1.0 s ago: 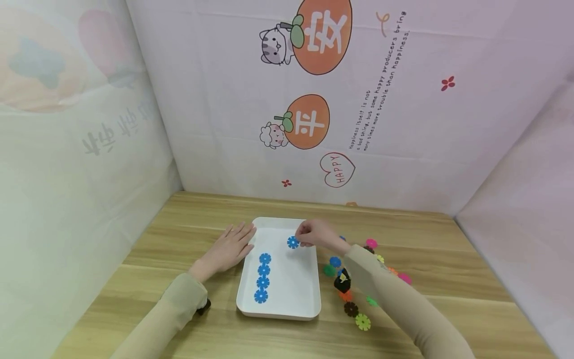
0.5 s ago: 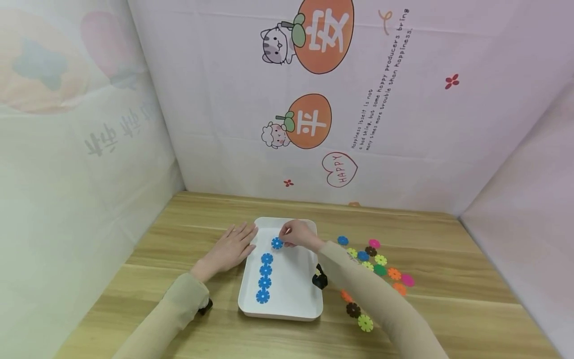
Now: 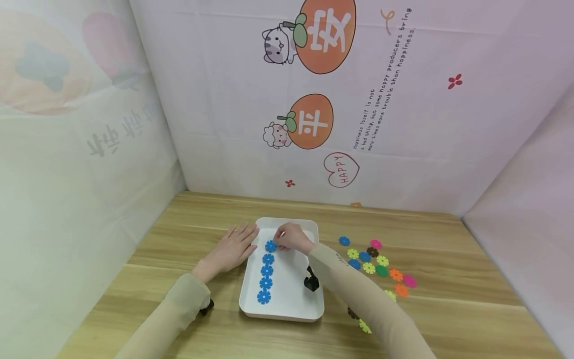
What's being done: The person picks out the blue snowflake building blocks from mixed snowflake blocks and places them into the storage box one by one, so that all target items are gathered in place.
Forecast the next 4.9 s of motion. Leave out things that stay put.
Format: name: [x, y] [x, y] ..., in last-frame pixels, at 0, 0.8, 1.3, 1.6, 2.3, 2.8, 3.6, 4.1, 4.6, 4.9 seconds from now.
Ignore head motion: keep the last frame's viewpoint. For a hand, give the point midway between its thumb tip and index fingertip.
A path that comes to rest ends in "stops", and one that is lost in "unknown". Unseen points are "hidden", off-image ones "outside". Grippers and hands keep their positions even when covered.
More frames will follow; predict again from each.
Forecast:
blue snowflake block: [365, 257] [365, 257] [365, 257] [365, 257] [365, 257] [364, 256] [363, 256] [364, 258] [348, 259] [333, 264]
right hand: [280, 243] [281, 245] [295, 241] [319, 241] [364, 250] [373, 258] [371, 259] [374, 257] [359, 257] [343, 260]

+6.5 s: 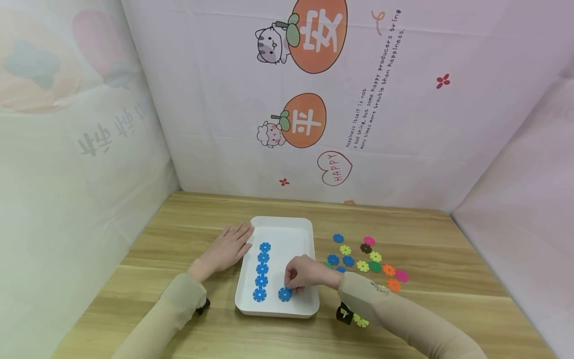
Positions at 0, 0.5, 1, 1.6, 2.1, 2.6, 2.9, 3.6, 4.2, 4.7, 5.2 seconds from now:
blue snowflake block: [349, 260] [349, 260] [349, 260] [349, 260] [347, 260] [347, 259] [347, 260] [331, 256] [298, 265] [287, 277] [286, 280]
right hand: [294, 287] [304, 269] [343, 253] [358, 259] [355, 263] [355, 261] [355, 257] [339, 251] [307, 262] [296, 273] [294, 276]

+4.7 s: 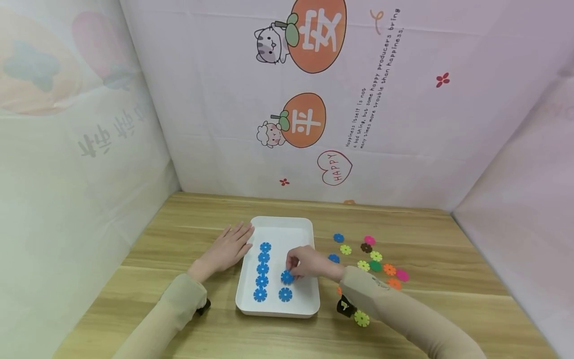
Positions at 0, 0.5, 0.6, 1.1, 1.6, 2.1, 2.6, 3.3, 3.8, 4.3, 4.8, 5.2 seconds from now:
blue snowflake block: [342, 272] [342, 272] [342, 272] [342, 272] [342, 272] [342, 272] [342, 272] [341, 270] [339, 272] [330, 257] [305, 258] [291, 265]
right hand: [296, 273] [294, 276] [294, 276] [294, 277] [295, 276] [315, 252] [347, 262] [348, 273] [350, 269] [340, 255] [314, 255] [299, 261]

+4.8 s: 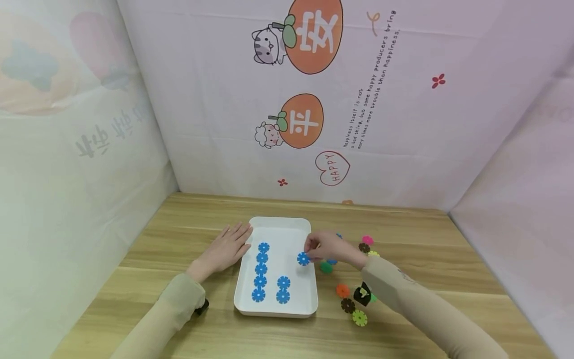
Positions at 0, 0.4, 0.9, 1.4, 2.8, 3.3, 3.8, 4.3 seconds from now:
blue snowflake block: [303, 258] [289, 265] [286, 268] stops
blue snowflake block: [332, 261] [332, 261] [332, 261] [332, 261] [332, 261] [330, 258] [330, 259] [327, 250]
right hand: [312, 255] [297, 261] [294, 265] [294, 265] [340, 260] [338, 261] [339, 259] [336, 248]

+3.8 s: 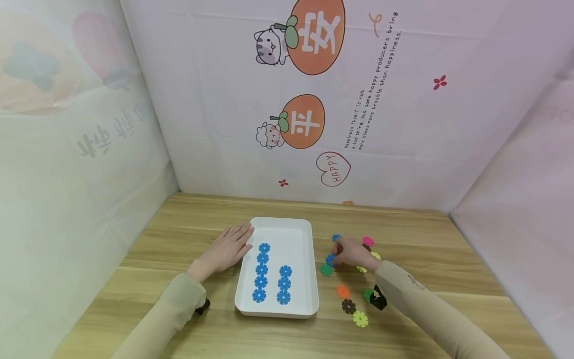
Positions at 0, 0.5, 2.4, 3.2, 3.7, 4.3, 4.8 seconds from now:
blue snowflake block: [331, 259] [328, 251] [286, 259] stops
right hand: [340, 260] [336, 248] [296, 257] [298, 249] [331, 230] [340, 240] [342, 240]

